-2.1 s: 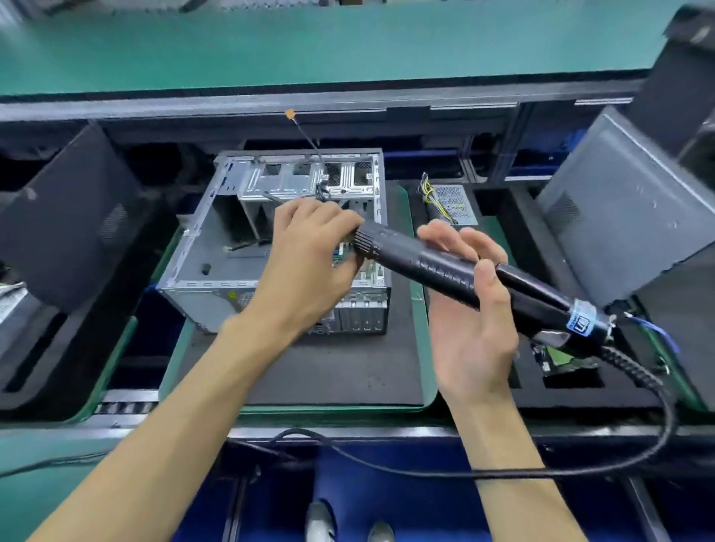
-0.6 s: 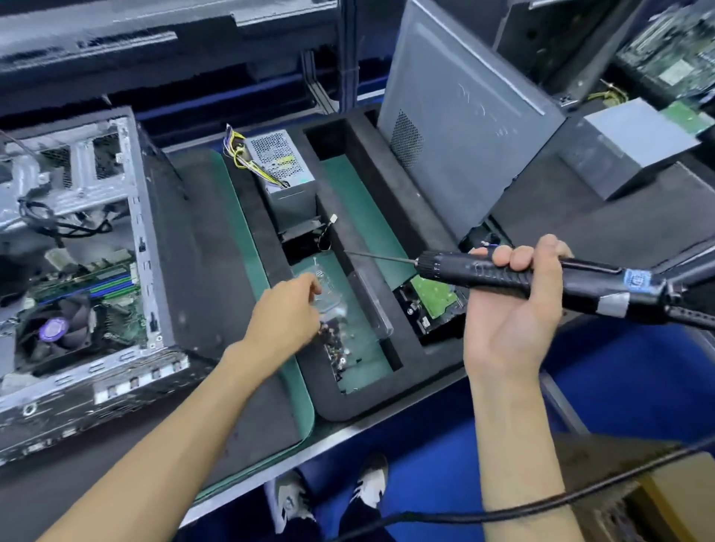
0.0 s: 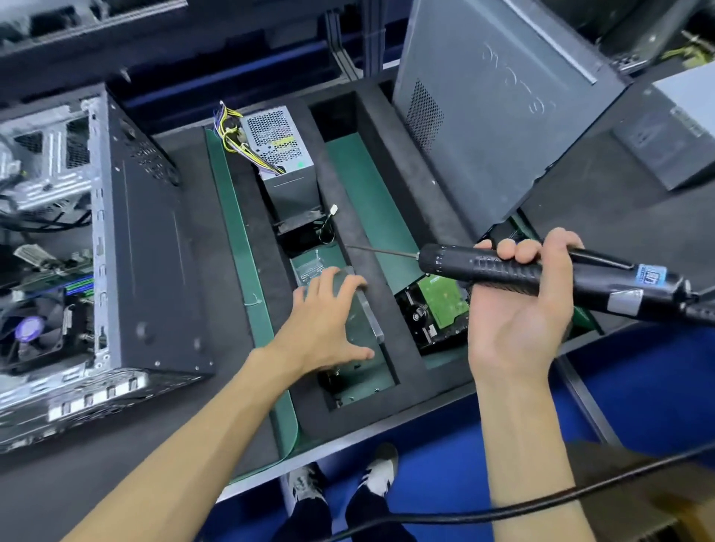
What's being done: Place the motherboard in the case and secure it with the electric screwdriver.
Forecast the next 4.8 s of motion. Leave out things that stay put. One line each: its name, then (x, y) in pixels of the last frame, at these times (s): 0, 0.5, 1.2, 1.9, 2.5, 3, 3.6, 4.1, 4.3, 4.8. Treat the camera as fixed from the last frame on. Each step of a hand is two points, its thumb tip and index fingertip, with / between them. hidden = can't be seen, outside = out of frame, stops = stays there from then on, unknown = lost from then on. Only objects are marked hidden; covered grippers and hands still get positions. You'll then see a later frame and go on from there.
black electric screwdriver: (542, 276) (547, 258) (542, 266) (526, 278) (527, 280) (459, 229) outside outside outside outside
clear plastic cover piece: (363, 307) (330, 243) (375, 237) (375, 237) (375, 237) hidden hidden hidden hidden hidden
small screw: hidden hidden hidden hidden hidden (263, 278) outside outside outside outside
left hand: (377, 355)/(366, 282) (349, 272)/(302, 201) (323, 304)/(336, 303) (336, 317)/(335, 321) (343, 318)/(339, 317) (250, 287)/(259, 289) outside outside outside outside
right hand: (541, 231)/(548, 243) (571, 213)/(555, 225) (553, 221)/(553, 232) (522, 237)/(526, 250) (524, 241)/(527, 252) (476, 174)/(464, 194) outside outside outside outside

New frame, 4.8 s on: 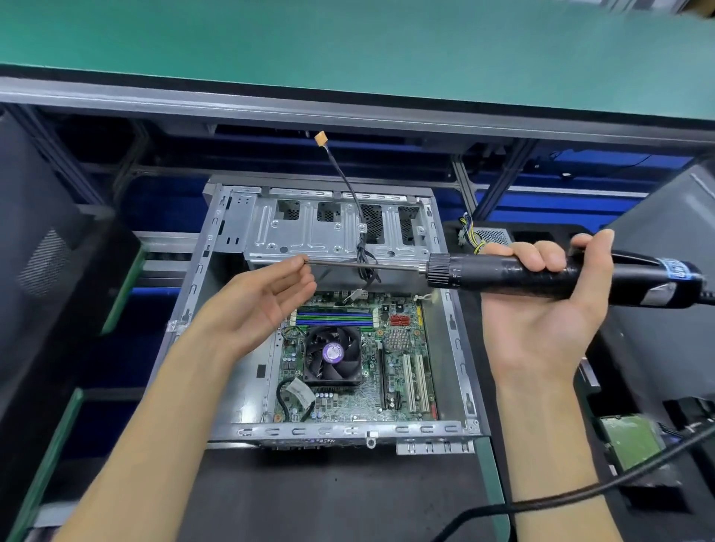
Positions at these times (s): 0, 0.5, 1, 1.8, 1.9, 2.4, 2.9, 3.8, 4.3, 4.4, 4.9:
black electric screwdriver: (555, 276) (552, 257) (467, 184) (430, 130) (426, 126) (374, 121) (381, 122) (393, 127) (373, 120) (371, 122) (303, 118)
left hand: (299, 263)/(308, 262) (309, 267)/(316, 268) (275, 273)/(282, 275) (282, 262)/(288, 254) (281, 261)/(287, 254) (283, 269)/(289, 262) (277, 264)/(284, 261) (279, 255)/(290, 255) (281, 256)/(295, 261) (280, 270)/(293, 275) (286, 344)/(301, 291)
right hand: (591, 229)/(573, 244) (578, 204)/(563, 212) (474, 135)/(461, 156) (410, 88)/(412, 109) (404, 83)/(405, 104) (342, 88)/(349, 97) (351, 87)/(357, 97) (374, 81)/(365, 76) (342, 80)/(345, 102) (340, 83)/(343, 104) (259, 98)/(267, 117)

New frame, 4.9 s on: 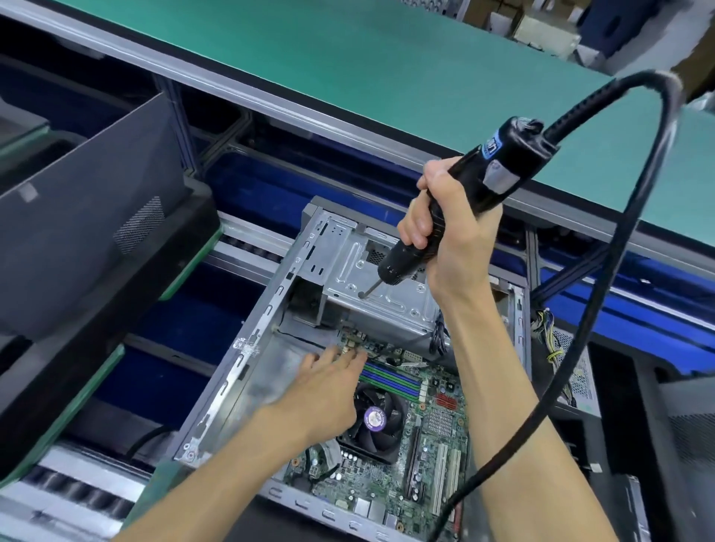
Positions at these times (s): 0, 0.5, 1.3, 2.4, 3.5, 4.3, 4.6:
black electric screwdriver: (458, 203) (422, 211) (397, 220) (389, 232) stops
right hand: (421, 171)/(421, 191) (384, 183)/(387, 200) (359, 195)/(365, 213) (354, 210)/(359, 223) stops

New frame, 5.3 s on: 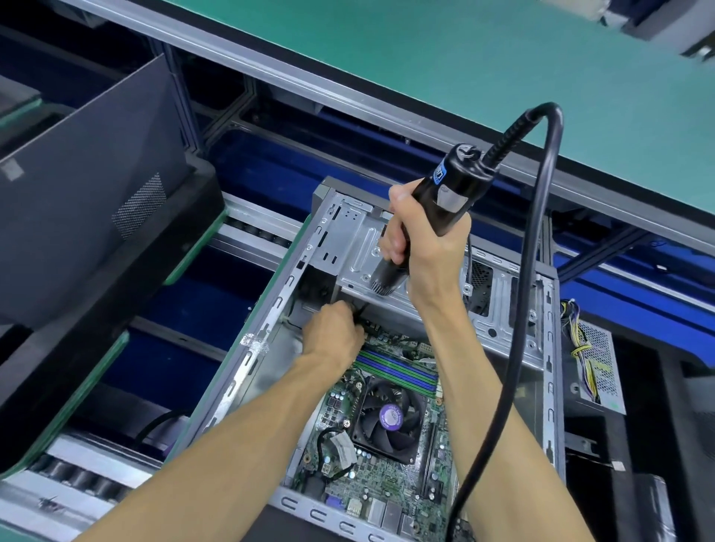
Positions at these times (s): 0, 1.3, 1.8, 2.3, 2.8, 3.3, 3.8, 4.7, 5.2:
black electric screwdriver: (428, 219) (452, 215) (451, 224) (476, 220) (500, 219) (499, 216) (514, 211) (522, 210) (428, 209)
thin black case wire: hidden (334, 340) (336, 346) (333, 347) (339, 351) (340, 351) (343, 352) (312, 343) (296, 338)
left hand: (354, 325)/(348, 335) (316, 325)/(314, 330) (330, 330)/(327, 328) (326, 328)/(326, 326) (339, 324)/(338, 323) (340, 317)/(342, 318) (342, 312)/(347, 309) (349, 315)/(354, 321) (346, 351)/(352, 339)
right hand: (388, 190)/(393, 208) (422, 180)/(421, 202) (422, 188)/(424, 208) (452, 182)/(448, 202) (481, 173)/(472, 196) (480, 171)/(472, 193) (500, 162)/(488, 188) (503, 162)/(490, 188) (382, 177)/(390, 214)

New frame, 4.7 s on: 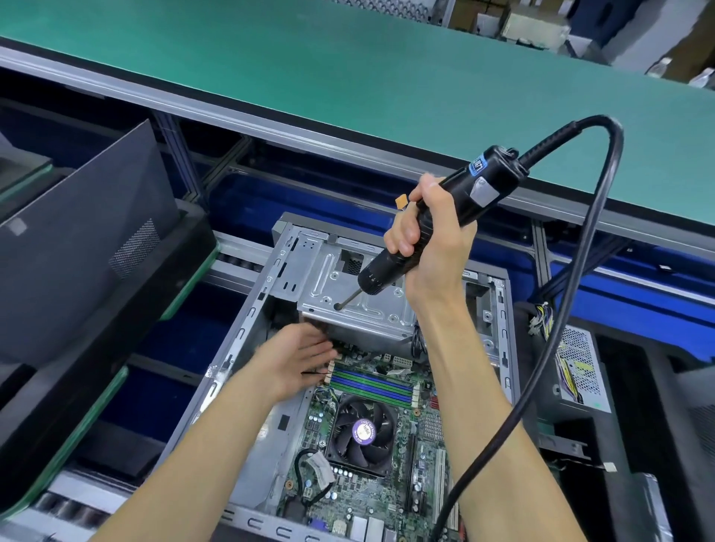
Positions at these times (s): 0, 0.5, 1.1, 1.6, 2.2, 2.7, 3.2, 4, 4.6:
black electric screwdriver: (438, 221) (359, 228) (351, 238) stops
thin black case wire: (292, 362) (277, 359) stops
left hand: (323, 333)/(331, 339) (324, 368)/(332, 357) stops
right hand: (415, 184)/(410, 205) (316, 205)/(328, 235) (313, 217)/(320, 231) (307, 222)/(314, 239) (308, 222)/(315, 242) (307, 222)/(314, 239) (308, 226)/(317, 247) (312, 225)/(324, 256) (317, 218)/(320, 240)

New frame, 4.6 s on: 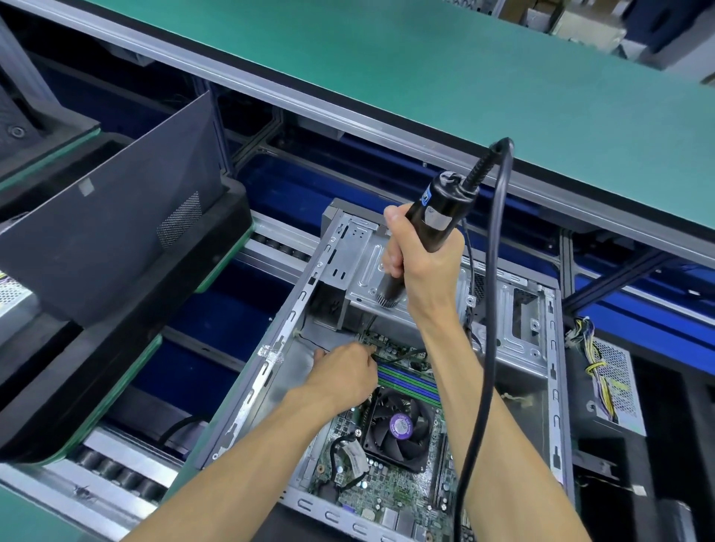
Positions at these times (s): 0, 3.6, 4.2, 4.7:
black electric screwdriver: (422, 237) outside outside outside
small screw: hidden hidden (580, 498) (419, 374)
left hand: (363, 357)/(369, 352) outside (569, 496)/(584, 507) (411, 371)/(422, 371)
right hand: (389, 208)/(391, 230) outside outside outside

